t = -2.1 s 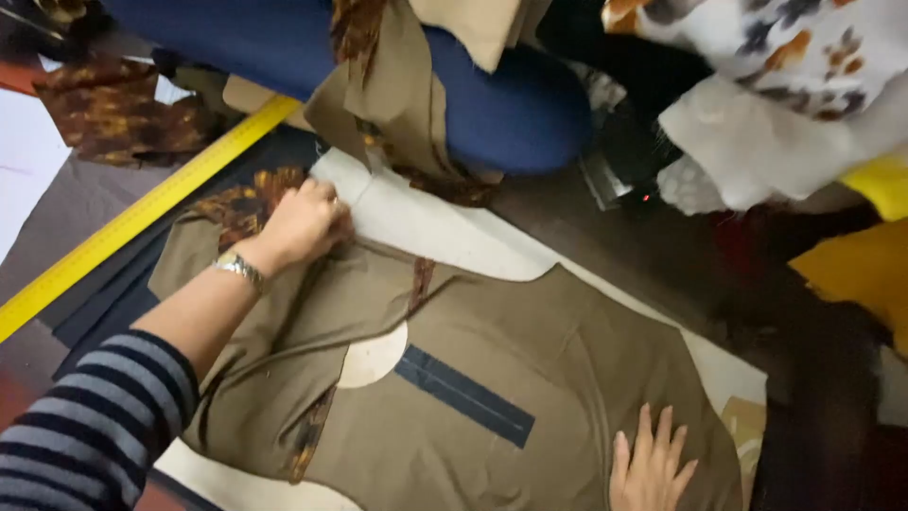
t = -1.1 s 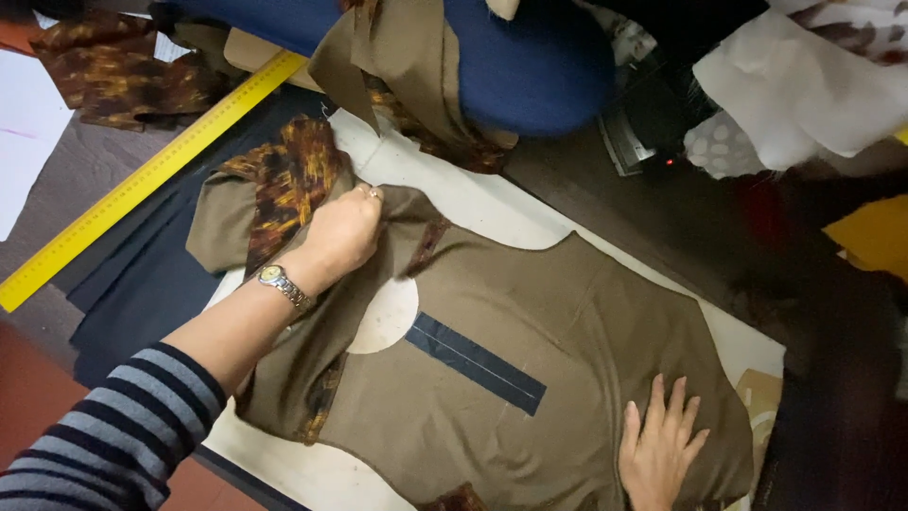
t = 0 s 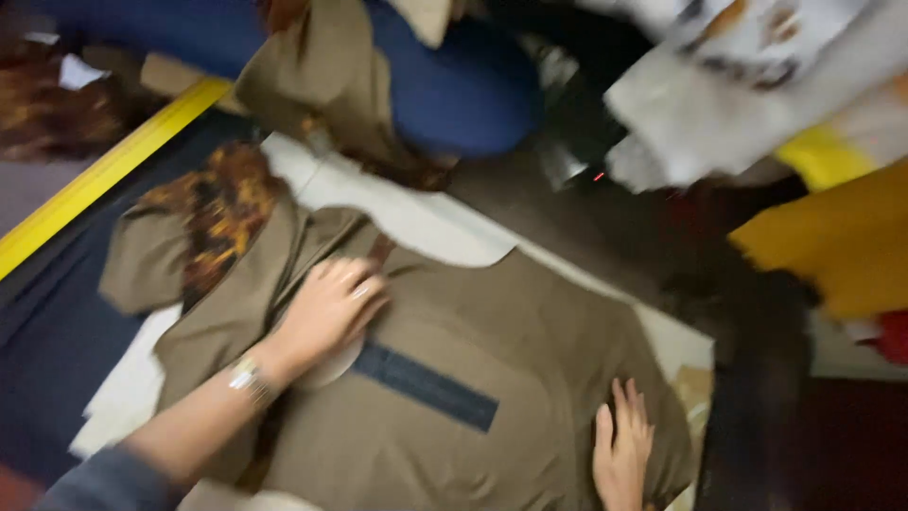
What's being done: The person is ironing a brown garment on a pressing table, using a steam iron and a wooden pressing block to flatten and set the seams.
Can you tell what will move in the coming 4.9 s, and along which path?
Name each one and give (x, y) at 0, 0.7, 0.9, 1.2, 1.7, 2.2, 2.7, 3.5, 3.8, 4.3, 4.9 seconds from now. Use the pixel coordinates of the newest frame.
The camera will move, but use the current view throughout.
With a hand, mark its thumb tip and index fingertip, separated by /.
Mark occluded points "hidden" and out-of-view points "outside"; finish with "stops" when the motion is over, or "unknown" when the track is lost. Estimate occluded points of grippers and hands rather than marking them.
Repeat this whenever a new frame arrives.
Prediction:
steam iron with red knob: (575, 142) (575, 142) (575, 142) (584, 147) (600, 217) (528, 381) (458, 414) (449, 397) (420, 387) (471, 415) (404, 404)
brown garment with patterned panels: (418, 362) (386, 320) stops
left hand: (388, 298)/(383, 290) (335, 306)/(336, 280) (337, 307)/(338, 278) (336, 311)/(335, 279) (333, 312)/(334, 286) (335, 306)/(333, 281) (331, 309)/(330, 287) (330, 307)/(330, 284) (325, 304)/(330, 284) (323, 302)/(331, 282) (283, 293)/(294, 265)
right hand: (604, 411)/(615, 382) (599, 144)/(618, 154) (643, 119)/(629, 112) (601, 84)/(600, 113) (604, 168)/(623, 202) (547, 370)/(560, 392) (452, 426)/(481, 426) (434, 413)/(469, 406) (395, 394)/(446, 408) (458, 423)/(490, 417) (377, 387)/(429, 407)

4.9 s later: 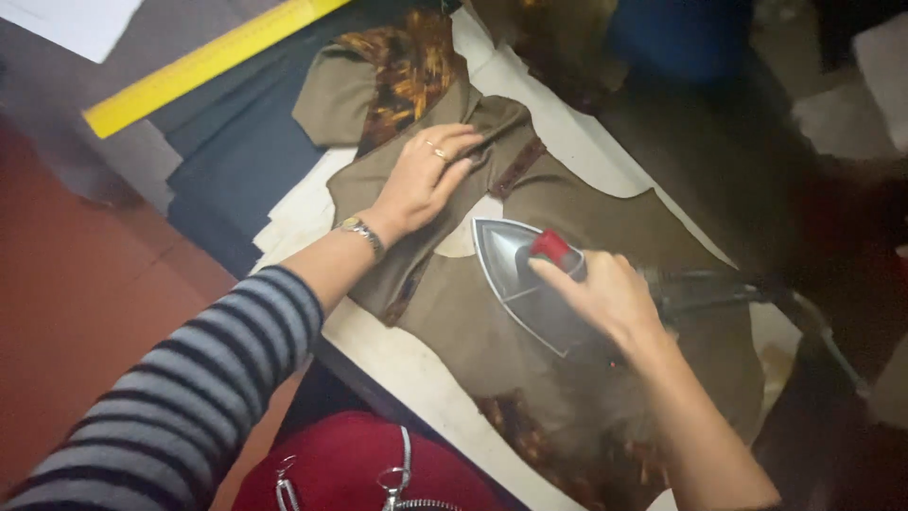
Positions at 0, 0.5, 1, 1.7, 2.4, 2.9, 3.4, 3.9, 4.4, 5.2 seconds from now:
steam iron with red knob: (546, 288) (544, 300) (574, 322) (570, 314) (565, 314) (565, 315) (563, 314) (563, 313) (565, 313) (537, 288)
brown garment with patterned panels: (528, 210) (528, 210) (528, 210) (528, 210) (528, 210) (528, 210) (528, 210) (528, 210) (528, 210) (506, 217)
left hand: (464, 161)/(477, 139) (365, 206)/(373, 182) (365, 213)/(370, 190) (365, 214)/(367, 190) (417, 267)/(426, 219) (421, 275)/(431, 222) (420, 274)/(431, 221) (420, 272)/(432, 221) (422, 273)/(433, 221) (420, 249)/(408, 204)
right hand: (540, 262)/(571, 295) (529, 303)/(557, 294) (565, 334)/(583, 314) (565, 328)/(583, 314) (559, 325)/(582, 319) (560, 323)/(584, 319) (560, 321)/(583, 317) (560, 321)/(584, 318) (566, 323)/(588, 318) (532, 287)/(560, 292)

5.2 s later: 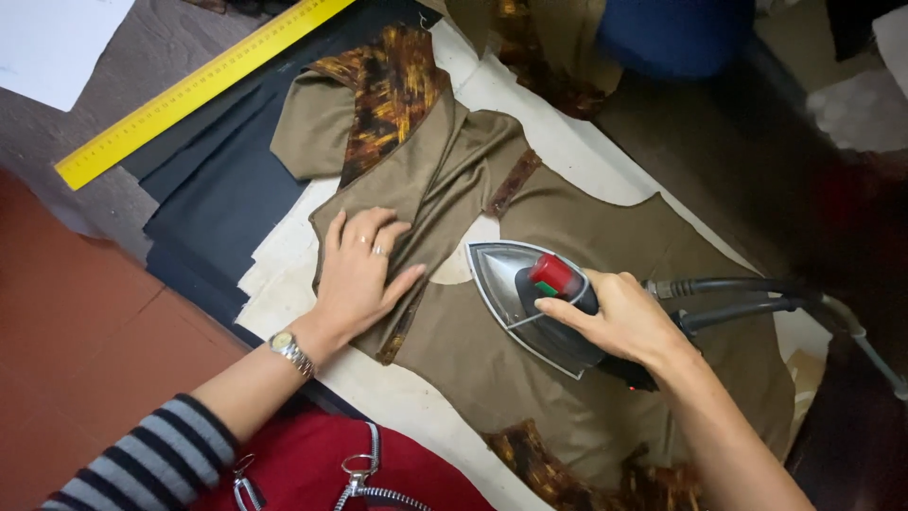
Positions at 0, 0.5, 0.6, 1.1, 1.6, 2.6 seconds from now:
steam iron with red knob: (548, 307) (550, 306) (554, 307) (565, 315) (587, 328) (589, 332)
brown garment with patterned panels: (511, 230) (518, 231) (527, 231) (527, 240) (527, 246) (523, 246)
left hand: (423, 269)/(407, 224) (405, 222)/(387, 219) (407, 227)/(389, 221) stops
right hand: (543, 306)/(573, 309) (544, 308)/(574, 307) (545, 310)/(572, 307) (558, 324)/(580, 319) (604, 350)/(612, 334) (608, 353)/(614, 340)

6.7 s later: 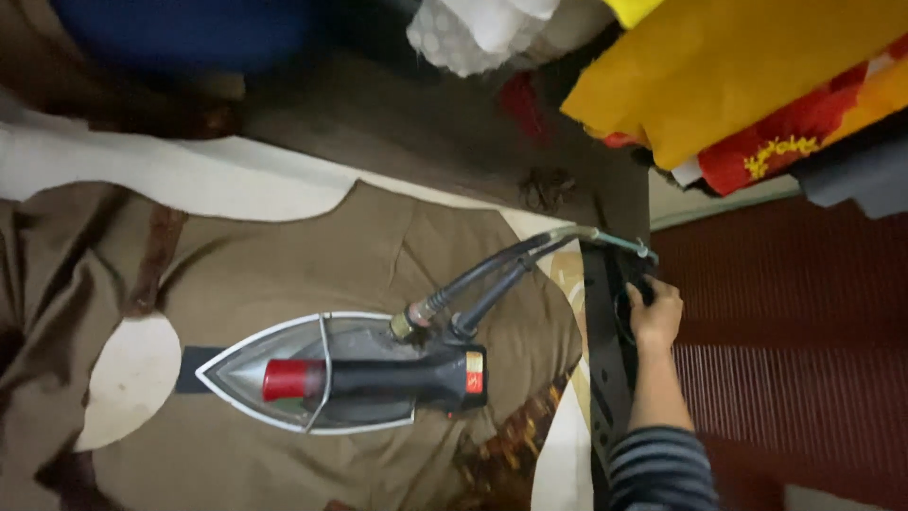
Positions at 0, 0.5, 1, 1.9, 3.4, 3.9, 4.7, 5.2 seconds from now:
green-handled scissors: (633, 301) (620, 354) (620, 354) hidden hidden hidden hidden hidden
right hand: (629, 289)/(644, 283) (590, 376)/(617, 363) (630, 389)/(653, 379) (314, 400)/(335, 365) (332, 413)/(349, 371) (322, 418)/(357, 380) (321, 416)/(353, 377) (319, 417)/(349, 375)

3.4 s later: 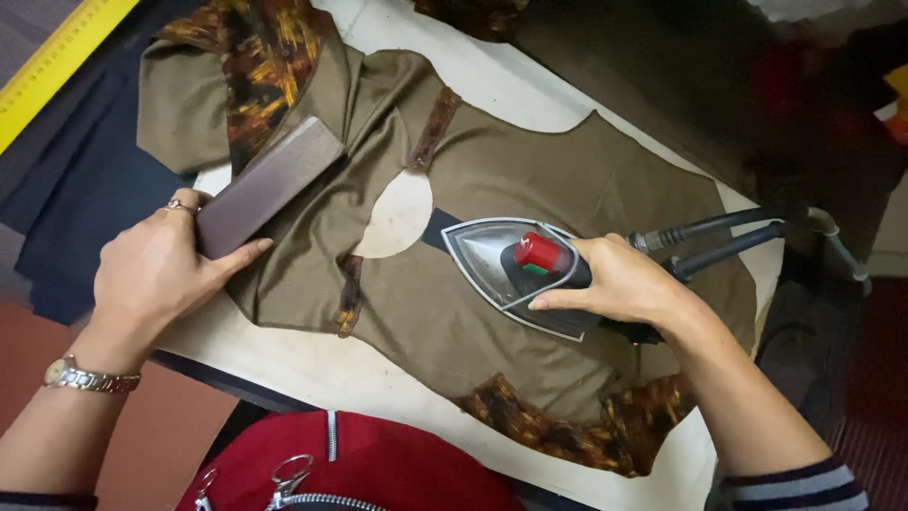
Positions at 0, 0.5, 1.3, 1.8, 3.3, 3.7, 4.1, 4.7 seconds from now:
steam iron with red knob: (532, 277) (528, 277) (525, 277) (524, 277) (469, 251) (463, 249) (473, 256) (515, 276)
right hand: (533, 306)/(548, 279) (526, 307)/(555, 289) (525, 305)/(551, 285) (524, 305)/(549, 283) (456, 276)/(502, 258) (480, 264)/(486, 251) (512, 269)/(522, 260) (543, 291)/(559, 284)

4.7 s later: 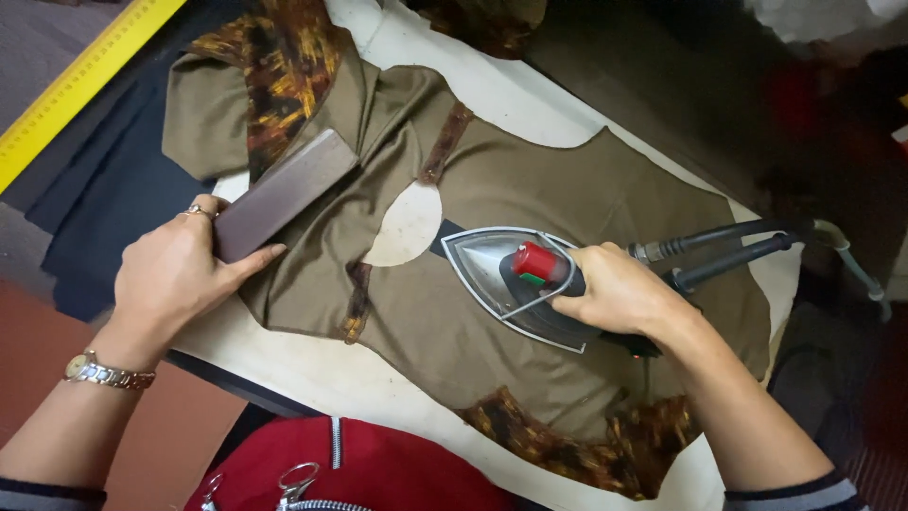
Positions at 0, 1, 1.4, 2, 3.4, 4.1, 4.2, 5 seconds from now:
steam iron with red knob: (528, 287) (527, 285) (527, 285) (504, 273) (471, 260) stops
right hand: (555, 302)/(572, 296) (558, 303)/(567, 291) (558, 302)/(569, 289) (528, 285)/(541, 276) (492, 268)/(507, 263) (492, 268)/(509, 262) (492, 268)/(511, 263) (482, 271)/(495, 264)

